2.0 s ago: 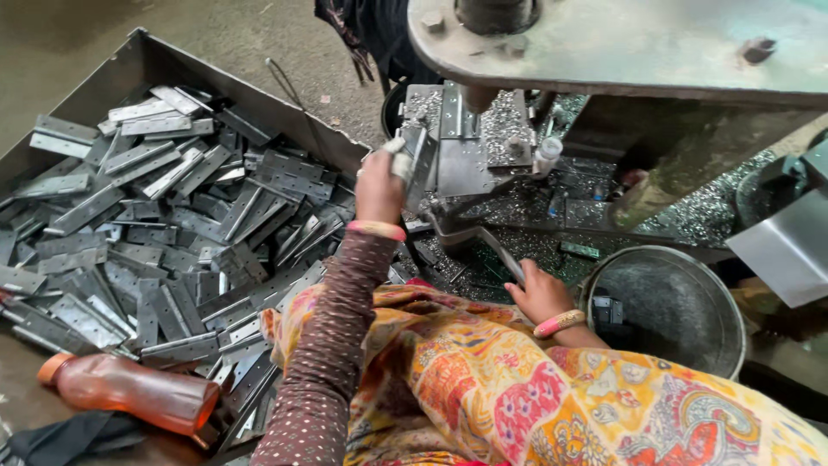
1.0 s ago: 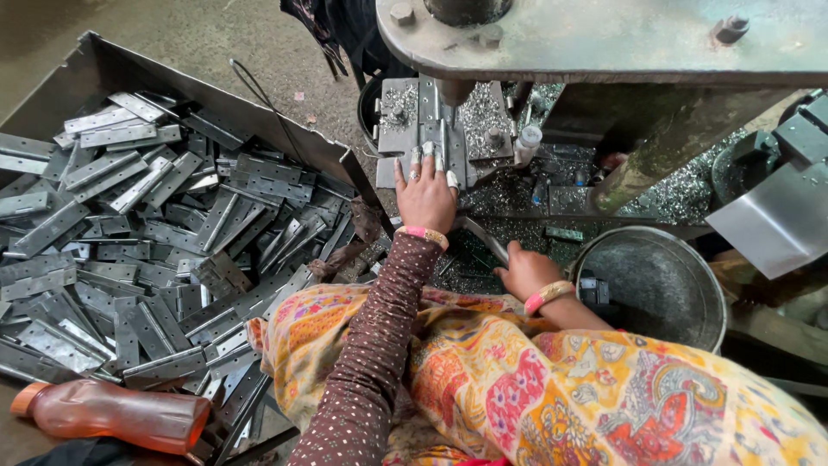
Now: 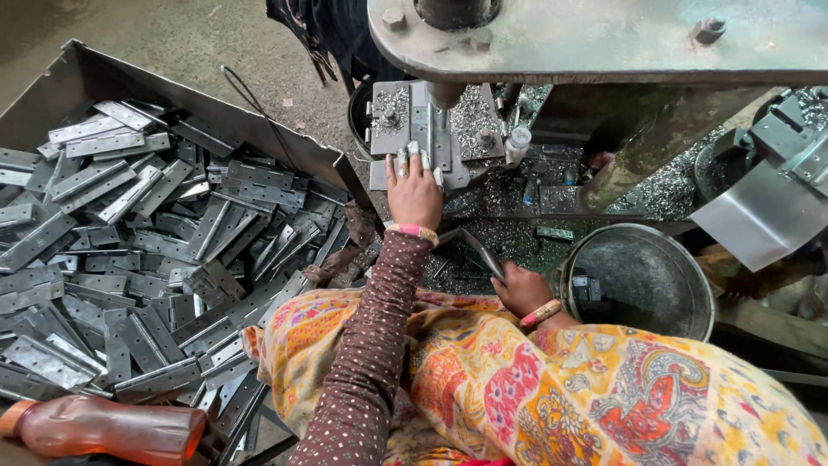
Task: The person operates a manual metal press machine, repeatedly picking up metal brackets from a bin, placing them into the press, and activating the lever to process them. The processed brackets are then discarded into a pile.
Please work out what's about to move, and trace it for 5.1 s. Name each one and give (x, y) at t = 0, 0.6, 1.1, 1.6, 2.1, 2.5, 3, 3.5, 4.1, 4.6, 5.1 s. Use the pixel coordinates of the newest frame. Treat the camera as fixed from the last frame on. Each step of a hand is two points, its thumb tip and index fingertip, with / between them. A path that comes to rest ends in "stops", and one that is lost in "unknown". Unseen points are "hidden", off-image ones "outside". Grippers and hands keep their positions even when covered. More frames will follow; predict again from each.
steel hinge: (431, 137) (431, 118) (431, 107) (433, 130) (434, 158) (417, 157) (435, 158) (432, 159) (427, 140) (433, 127) (428, 117)
left hand: (430, 179)/(424, 184) (436, 170)/(430, 168) (424, 143)/(421, 146) (437, 177)/(432, 162) (425, 175)/(415, 171) (417, 166)/(392, 149) (441, 196)/(427, 187) (430, 199)/(422, 196) (429, 184)/(420, 188) (435, 167)/(428, 167) (428, 156)/(422, 162)
right hand: (493, 279)/(507, 274) (494, 278)/(506, 273) (493, 274)/(505, 269) (485, 258)/(501, 240) (487, 255)/(502, 234) (486, 257)/(496, 237) (483, 276)/(501, 257) (487, 289)/(501, 274) (487, 282)/(500, 273) (488, 280)/(501, 271) (483, 274)/(504, 260)

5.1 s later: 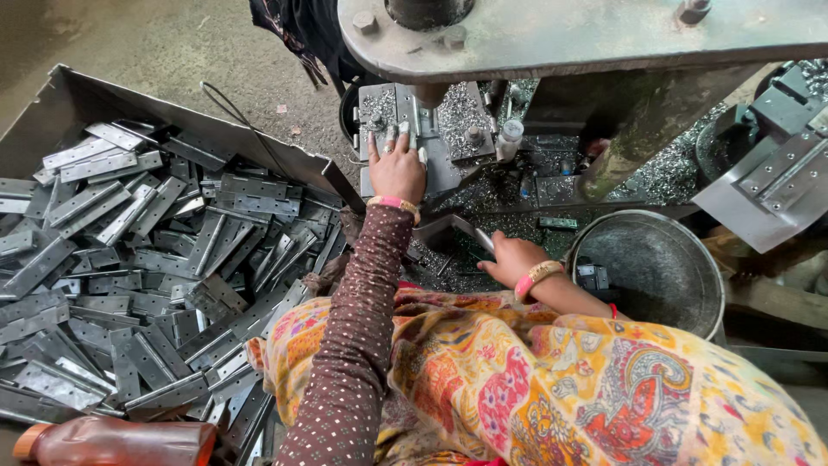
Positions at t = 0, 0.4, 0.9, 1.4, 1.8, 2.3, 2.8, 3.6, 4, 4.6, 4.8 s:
steel hinge: (415, 114) (417, 107) (417, 105) (409, 106) (409, 106) (409, 106) (409, 106) (416, 96) (413, 98) hidden hidden
steel hinge: hidden hidden hidden hidden (233, 237) (274, 181) (417, 170) (422, 146) (418, 145) (417, 128) (417, 135)
left hand: (419, 152)/(414, 159) (416, 148)/(413, 151) (411, 148)/(411, 152) (282, 206)/(271, 190) (211, 239)/(217, 240) (254, 199)/(242, 174) (428, 203)/(410, 202) (427, 180)/(415, 177) (425, 183)/(412, 180) (421, 158)/(414, 157) (422, 179)/(412, 182)
right hand: (484, 266)/(504, 251) (485, 266)/(502, 255) (490, 266)/(501, 259) (491, 245)/(499, 230) (489, 246)/(493, 231) (483, 244)/(492, 226) (482, 256)/(499, 239) (488, 272)/(503, 259) (490, 273)/(501, 267) (491, 268)/(502, 259) (489, 274)/(499, 266)

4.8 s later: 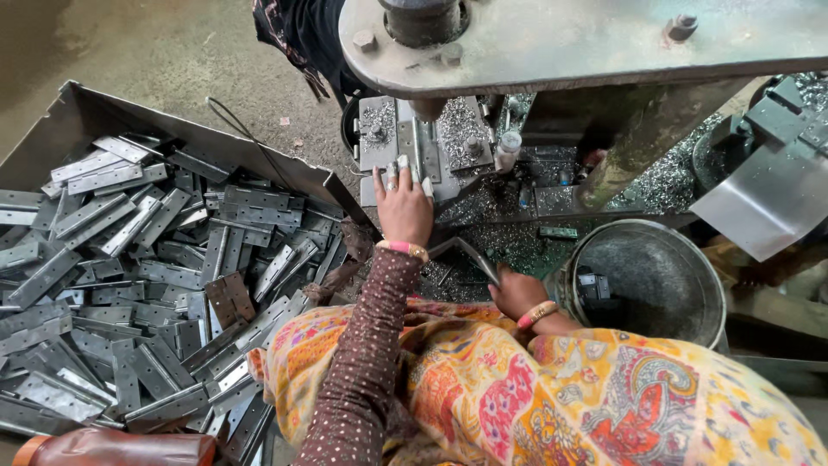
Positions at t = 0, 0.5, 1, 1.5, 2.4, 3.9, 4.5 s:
steel hinge: (418, 149) (417, 132) (418, 120) (416, 119) (437, 189) (422, 160) (415, 139)
left hand: (423, 192)/(414, 195) (430, 172)/(418, 171) (424, 159)/(416, 163) (415, 160)/(409, 164) (443, 229)/(427, 211) (427, 206)/(415, 200) (419, 188)/(409, 180)
right hand: (490, 285)/(501, 277) (490, 282)/(503, 272) (484, 273)/(503, 261) (479, 276)/(497, 266) (482, 252)/(502, 226) (487, 284)/(498, 272) (488, 282)/(501, 276)

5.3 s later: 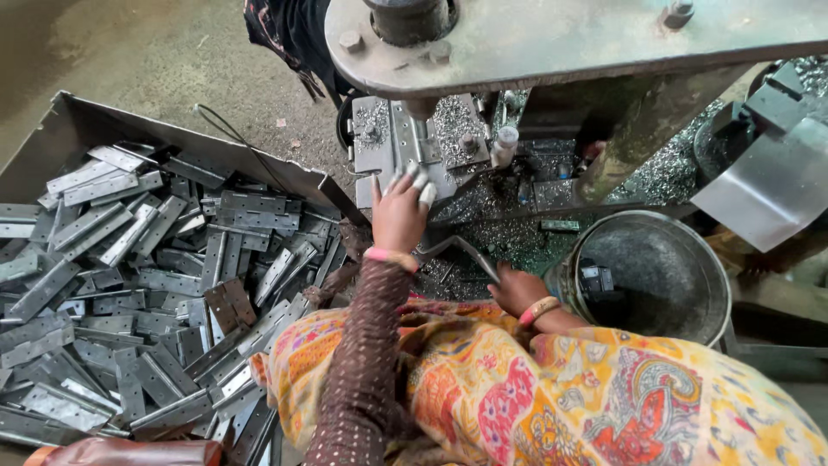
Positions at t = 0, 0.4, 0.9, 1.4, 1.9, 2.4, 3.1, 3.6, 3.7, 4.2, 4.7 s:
bent metal press lever: (467, 247) (466, 236) (466, 236) (464, 234) (464, 241) (467, 240) (455, 235) (461, 235) stops
steel hinge: (414, 135) (418, 136) (411, 117) (412, 121) (411, 122) (408, 114) (408, 111) (408, 111) (408, 111) (404, 117) (404, 106)
steel hinge: hidden hidden hidden hidden hidden hidden (204, 269) (251, 245) (306, 219) (414, 174) (409, 158)
left hand: (421, 197)/(422, 186) (426, 223)/(412, 182) (415, 168)/(403, 167) (415, 167)/(405, 167) (414, 166)/(402, 171) (413, 167)/(405, 170) (219, 288)/(207, 274) (259, 248)/(258, 241) (292, 238)/(299, 226) (415, 210)/(407, 191) (409, 208)/(403, 202)
right hand: (490, 285)/(502, 276) (481, 273)/(503, 258) (490, 274)/(508, 267) (480, 274)/(500, 260) (484, 279)/(503, 270) (493, 276)/(504, 268) (477, 271)/(497, 257) (483, 271)/(502, 261) (481, 271)/(501, 261) (478, 274)/(497, 264) (486, 281)/(498, 274)

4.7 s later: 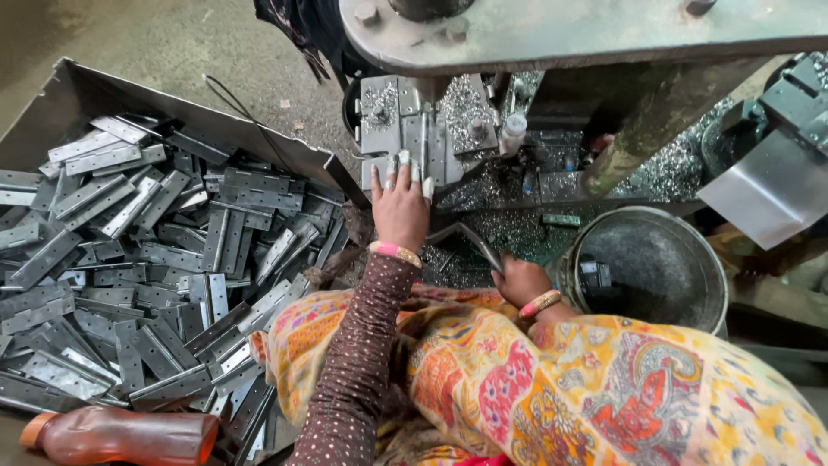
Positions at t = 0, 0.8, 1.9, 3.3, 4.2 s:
steel hinge: (423, 146) (420, 137) (418, 118) (445, 183) (428, 159)
left hand: (421, 197)/(414, 190) (422, 174)/(416, 178) (422, 167)/(417, 162) (429, 192)/(423, 187) (436, 197)/(421, 188)
right hand: (491, 275)/(503, 268) (488, 273)/(505, 261) (486, 276)/(500, 268) (484, 251)/(502, 228) (487, 259)/(500, 238)

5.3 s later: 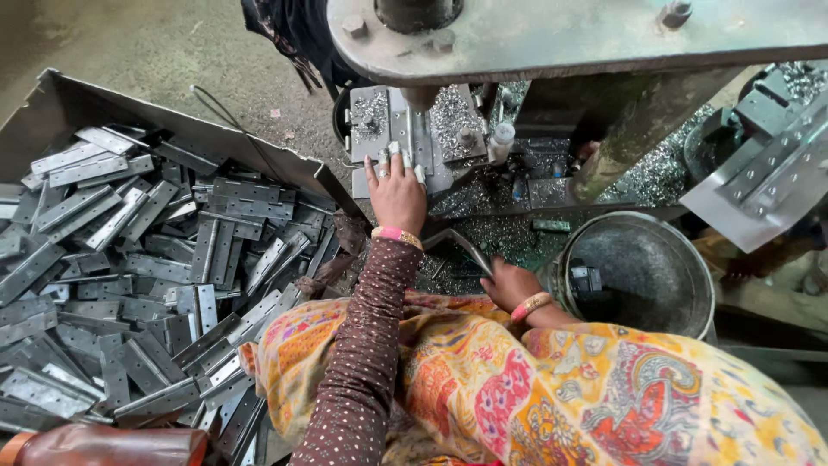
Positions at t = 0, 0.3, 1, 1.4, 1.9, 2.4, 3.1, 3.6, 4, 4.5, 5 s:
bent metal press lever: (462, 241) (463, 231) (460, 228) (463, 233) (460, 233) (458, 221) (456, 220) (462, 223) (463, 225) (466, 229) (467, 221)
steel hinge: (411, 141) (413, 139) (415, 122) (416, 118) (406, 108) (407, 100) (407, 100) (407, 100) (407, 100) (412, 92) hidden
steel hinge: hidden hidden hidden hidden hidden hidden (232, 232) (265, 185) (421, 168) (419, 142) (420, 134)
left hand: (417, 171)/(408, 171) (418, 178)/(410, 173) (423, 163)/(416, 167) (420, 169)/(414, 166) (407, 155)/(402, 147) (247, 244)/(220, 231) (249, 256)/(224, 246) (288, 207)/(239, 180) (445, 197)/(417, 174) (430, 161)/(412, 145) (429, 169)/(418, 180)
right hand: (483, 277)/(498, 268) (486, 271)/(503, 258) (482, 267)/(498, 254) (483, 272)/(501, 260) (487, 273)/(497, 263) (485, 260)/(502, 240) (483, 258)/(498, 243) (485, 258)/(499, 243) (482, 263)/(501, 247) (488, 266)/(499, 261) (484, 265)/(505, 247)

